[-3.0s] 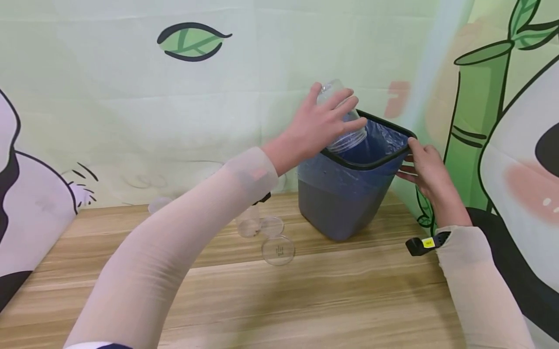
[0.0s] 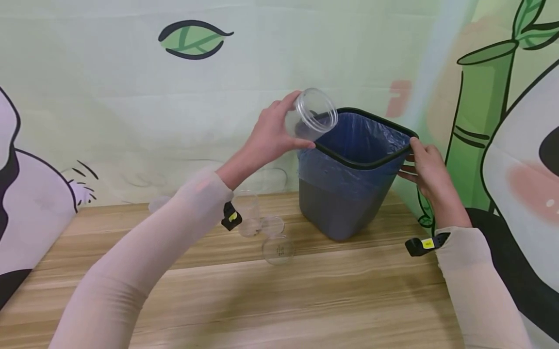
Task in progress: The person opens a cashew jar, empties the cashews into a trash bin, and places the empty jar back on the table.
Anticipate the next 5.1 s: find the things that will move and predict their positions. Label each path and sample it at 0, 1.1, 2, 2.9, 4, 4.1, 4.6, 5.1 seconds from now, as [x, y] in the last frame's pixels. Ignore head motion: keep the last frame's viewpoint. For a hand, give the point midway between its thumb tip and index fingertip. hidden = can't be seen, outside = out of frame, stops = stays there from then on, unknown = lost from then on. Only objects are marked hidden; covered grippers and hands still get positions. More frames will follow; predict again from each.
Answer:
wide clear plastic jar: [308, 117] [292, 134] [270, 158] [251, 191] [236, 227] [237, 230] [240, 235] [241, 232]
left hand: [304, 123] [291, 134] [273, 156] [257, 184] [239, 224] [239, 226] stops
right hand: [395, 147] [395, 146] [395, 147] [361, 198] [287, 258] [284, 259] [281, 257] [280, 254]

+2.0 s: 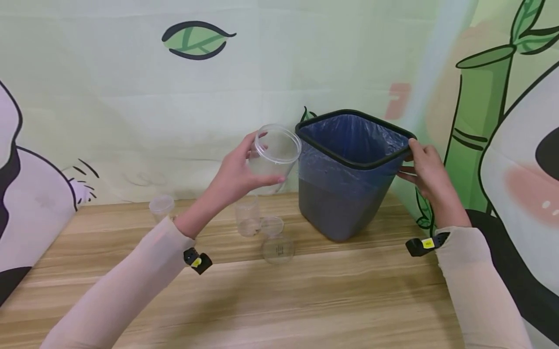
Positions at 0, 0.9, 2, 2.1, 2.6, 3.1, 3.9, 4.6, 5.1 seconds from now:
wide clear plastic jar: [273, 158] [254, 190] [239, 225] [239, 228] [242, 233] [243, 230] [245, 228] stops
left hand: [274, 156] [259, 184] [239, 223] [240, 226] [241, 229] [241, 228] [236, 228] [186, 240] [166, 231]
right hand: [395, 149] [361, 199] [287, 258] [284, 259] [281, 256] [280, 254] [277, 250] [255, 246] [247, 242]

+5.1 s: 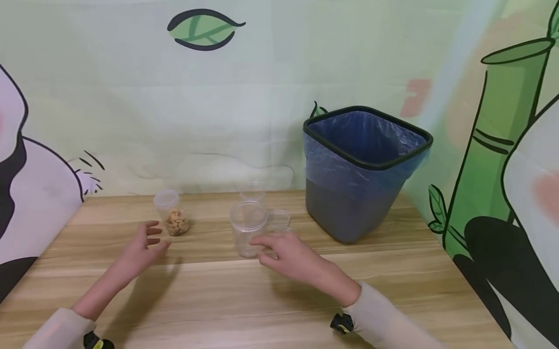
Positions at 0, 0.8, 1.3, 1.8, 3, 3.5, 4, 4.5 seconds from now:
small clear cashew jar: [172, 215] [172, 215] [172, 215] [173, 213] [187, 213] [189, 232] [193, 246] [195, 254]
small translucent round lid: [167, 200] [167, 200] [166, 199] [168, 198] [188, 196] [188, 215] [188, 228] [188, 236]
left hand: [171, 227] [175, 209] [184, 206] [185, 203] [198, 203] [202, 218] [205, 238] [207, 248]
right hand: [252, 242] [217, 234] [204, 228] [197, 218] [199, 199] [188, 208] [186, 225] [187, 234]

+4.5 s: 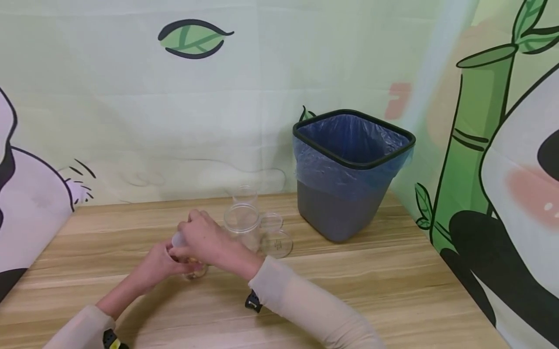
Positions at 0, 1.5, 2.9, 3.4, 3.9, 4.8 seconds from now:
small clear cashew jar: [189, 258] hidden [174, 269] [155, 262] stops
small translucent round lid: [182, 239] [174, 244] hidden [188, 253] [199, 261] [194, 256]
right hand: [180, 239] [174, 239] [178, 255] [192, 248] [207, 254] [203, 260]

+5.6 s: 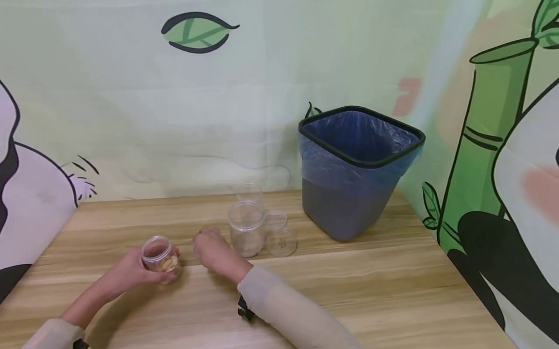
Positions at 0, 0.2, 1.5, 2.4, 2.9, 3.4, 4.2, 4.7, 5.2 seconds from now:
small clear cashew jar: [161, 259] [162, 257] [165, 257] [163, 258] [164, 257] [165, 257] [167, 239] [181, 210] [229, 161]
left hand: [182, 257] [182, 256] [184, 255] [182, 254] [183, 254] [184, 253] [186, 236] [198, 209] [237, 171]

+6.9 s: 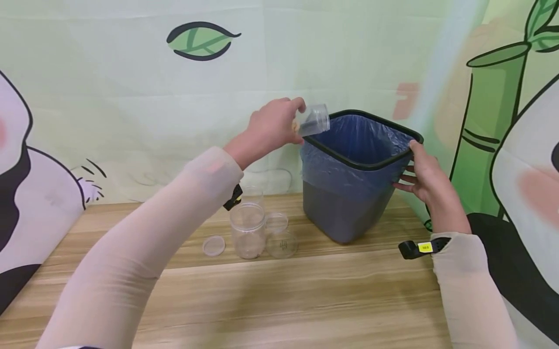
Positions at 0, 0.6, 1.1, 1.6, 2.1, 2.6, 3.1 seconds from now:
left hand: [298, 132] [295, 127] [296, 124] [296, 120] [300, 119] [300, 118] [303, 122]
right hand: [392, 149] [409, 150] stops

